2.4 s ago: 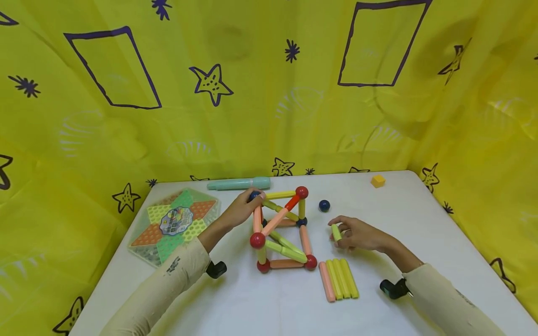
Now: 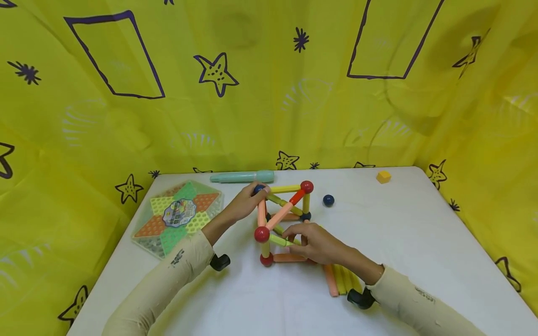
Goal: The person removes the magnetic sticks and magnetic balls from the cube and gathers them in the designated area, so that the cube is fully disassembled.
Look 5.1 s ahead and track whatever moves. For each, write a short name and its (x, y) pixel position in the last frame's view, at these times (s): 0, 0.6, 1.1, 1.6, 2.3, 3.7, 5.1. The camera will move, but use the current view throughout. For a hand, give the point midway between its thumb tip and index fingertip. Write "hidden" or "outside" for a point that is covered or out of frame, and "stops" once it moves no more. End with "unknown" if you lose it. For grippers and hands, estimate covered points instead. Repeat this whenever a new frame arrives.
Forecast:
long light-green magnetic stick: (293, 245) (293, 245) (295, 244) (305, 239) (313, 243) (369, 269) (367, 271)
right hand: (288, 247) (288, 248) (290, 248) (304, 243) (316, 255) (362, 263) (317, 242)

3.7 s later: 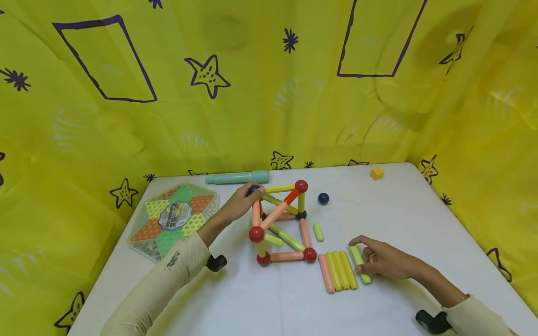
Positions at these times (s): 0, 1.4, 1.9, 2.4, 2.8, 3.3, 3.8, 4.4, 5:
short light-green magnetic stick: (273, 240) (273, 240) (273, 239) (273, 239) (276, 243) (316, 228) (330, 227) (329, 230) (326, 230)
right hand: (356, 259) (311, 239) (264, 244) (266, 246) (274, 249) (314, 225) (329, 230) stops

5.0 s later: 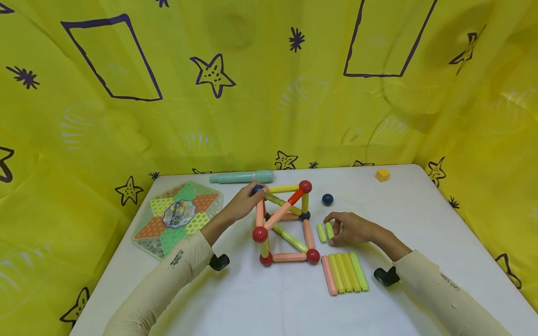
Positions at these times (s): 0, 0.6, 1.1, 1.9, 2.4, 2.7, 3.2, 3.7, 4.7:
short red magnetic stick: (296, 196) (296, 196) (296, 196) (295, 202) (295, 203) (296, 203) (302, 196) (306, 199) (310, 202)
right hand: (331, 235) (333, 231) (311, 210) (293, 207) (293, 208) (294, 209) (299, 209) (304, 202) (307, 208)

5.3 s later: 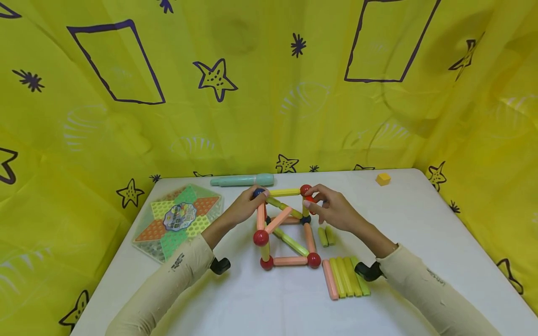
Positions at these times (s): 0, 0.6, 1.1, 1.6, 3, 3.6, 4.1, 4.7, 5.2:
short red magnetic stick: (309, 199) (318, 196) (322, 196) (346, 213) (336, 234) stops
long pink magnetic stick: (279, 220) (279, 220) (279, 220) (279, 220) (279, 220) (279, 220) (283, 225) (280, 230) (286, 232)
right hand: (309, 201) (314, 196) (316, 197) (338, 214) (341, 234) (301, 221) (285, 234) (278, 240) (287, 241)

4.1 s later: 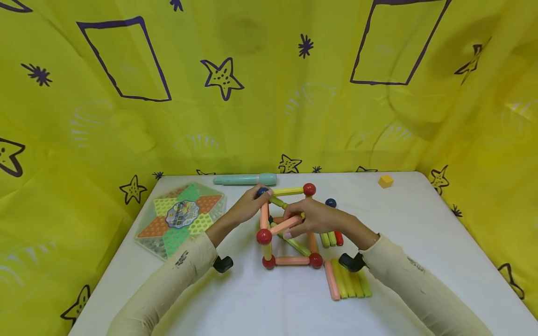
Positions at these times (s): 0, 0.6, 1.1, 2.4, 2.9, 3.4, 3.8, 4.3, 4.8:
magnetic stick-and-ball cube: (288, 228) (288, 228) (288, 228) (288, 228) (288, 228) (287, 228) (273, 224) (266, 225) (263, 223)
long pink magnetic stick: (287, 225) (284, 229) (291, 230) (376, 276) (370, 281) stops
red magnetic ball: (264, 237) (264, 237) (264, 237) (264, 237) (264, 237) (264, 237) (260, 237) (292, 229) (290, 223)
left hand: (276, 194) (276, 194) (276, 194) (276, 194) (276, 193) (275, 193) (256, 192) (250, 225) (247, 221)
right hand: (288, 233) (281, 239) (291, 241) (365, 259) (364, 252) (316, 252) (305, 236) (296, 213) (293, 208)

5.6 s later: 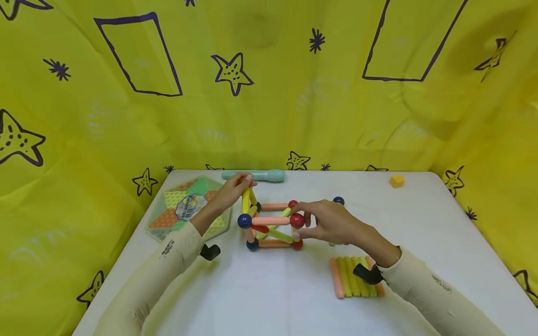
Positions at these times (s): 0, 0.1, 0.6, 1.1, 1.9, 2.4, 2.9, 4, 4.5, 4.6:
red magnetic ball: (297, 221) (297, 220) (297, 216) (296, 215) (296, 214) (297, 214) (301, 211) (311, 214) (354, 192) (358, 194)
right hand: (297, 227) (296, 225) (294, 223) (293, 220) (293, 220) (295, 221) (296, 215) (309, 216) (353, 195) (357, 196)

